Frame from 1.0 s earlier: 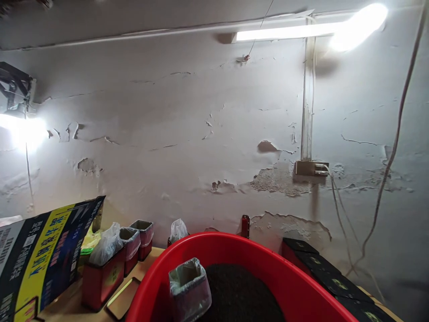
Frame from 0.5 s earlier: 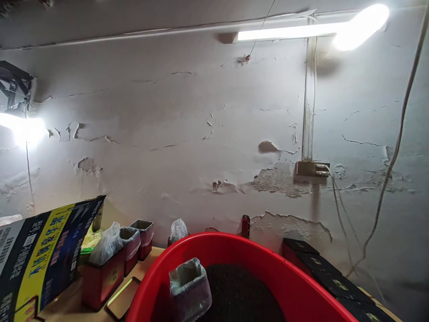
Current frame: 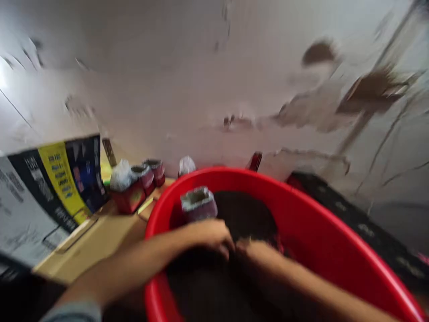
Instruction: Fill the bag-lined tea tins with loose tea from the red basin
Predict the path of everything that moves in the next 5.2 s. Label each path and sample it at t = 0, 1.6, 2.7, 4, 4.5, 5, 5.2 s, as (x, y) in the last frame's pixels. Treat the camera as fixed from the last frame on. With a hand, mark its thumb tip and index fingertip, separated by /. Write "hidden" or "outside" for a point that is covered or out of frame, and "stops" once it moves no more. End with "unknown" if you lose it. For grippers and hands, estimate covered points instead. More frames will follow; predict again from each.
red tea tin lined with a plastic bag: (199, 206) (207, 205) (209, 204) (226, 216) (214, 210) (209, 211) (206, 211)
left hand: (226, 255)/(233, 255) (197, 195)/(197, 193) (201, 199)/(198, 194) (215, 209)/(213, 205) (202, 205)/(202, 204) unknown

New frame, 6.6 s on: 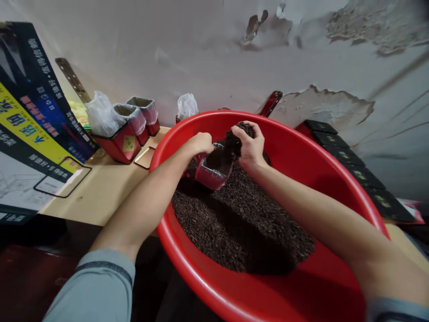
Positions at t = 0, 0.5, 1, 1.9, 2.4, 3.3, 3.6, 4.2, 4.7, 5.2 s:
left hand: (211, 150)/(210, 153) (210, 150)/(210, 150) (221, 155)/(220, 146) (207, 152)/(206, 151) (208, 156)/(210, 157) (215, 159)/(224, 155) (217, 149)/(224, 147) (210, 141)/(216, 141) (213, 125)/(213, 134) (218, 117)/(220, 130)
right hand: (234, 128)/(243, 126) (222, 131)/(223, 137) (236, 183)/(244, 170) (243, 153)/(247, 142) (223, 137)/(232, 129) (237, 166)/(237, 158) (212, 195)/(220, 174) (226, 187)/(224, 177) (239, 121)/(245, 119) (222, 126)/(229, 124)

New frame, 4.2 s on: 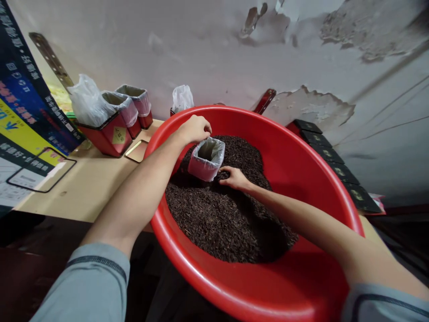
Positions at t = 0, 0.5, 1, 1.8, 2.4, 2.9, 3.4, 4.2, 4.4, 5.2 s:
left hand: (205, 136)/(212, 136) (209, 119)/(209, 128) (214, 111)/(216, 124) (214, 132)/(218, 129) (216, 141)/(222, 121) (210, 137)/(217, 116) (208, 138)/(211, 122) (207, 136)/(215, 116) (210, 137)/(216, 116) (210, 139)/(217, 115)
right hand: (220, 182)/(218, 172) (236, 115)/(241, 113) (219, 119)/(225, 118) (235, 122)/(228, 125) (242, 111)/(220, 120) (234, 116)/(221, 121) (217, 132)/(216, 123) (213, 133)/(212, 126) (214, 134)/(214, 130) (216, 136)/(216, 129)

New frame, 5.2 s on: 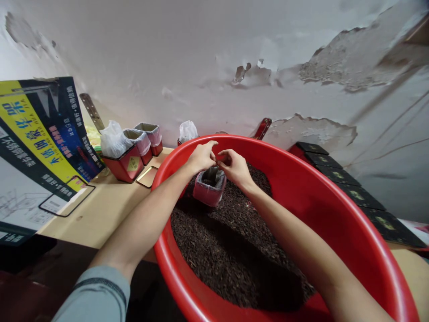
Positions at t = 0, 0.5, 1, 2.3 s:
left hand: (213, 165)/(218, 145) (213, 164)/(216, 144) (214, 160)/(212, 143) (220, 175)/(219, 173)
right hand: (218, 163)/(218, 157) (219, 163)/(218, 153) (217, 160)/(214, 162) (224, 173)/(229, 158)

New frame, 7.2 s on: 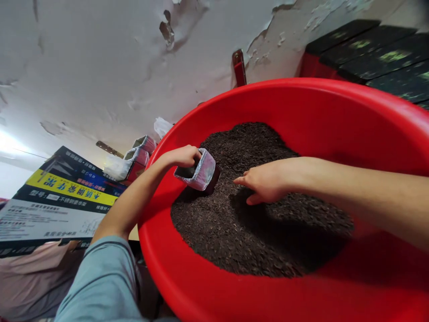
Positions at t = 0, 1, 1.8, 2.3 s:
right hand: (249, 202)/(236, 187) (250, 191)/(239, 173) (225, 166)/(221, 152) (227, 157)/(223, 148)

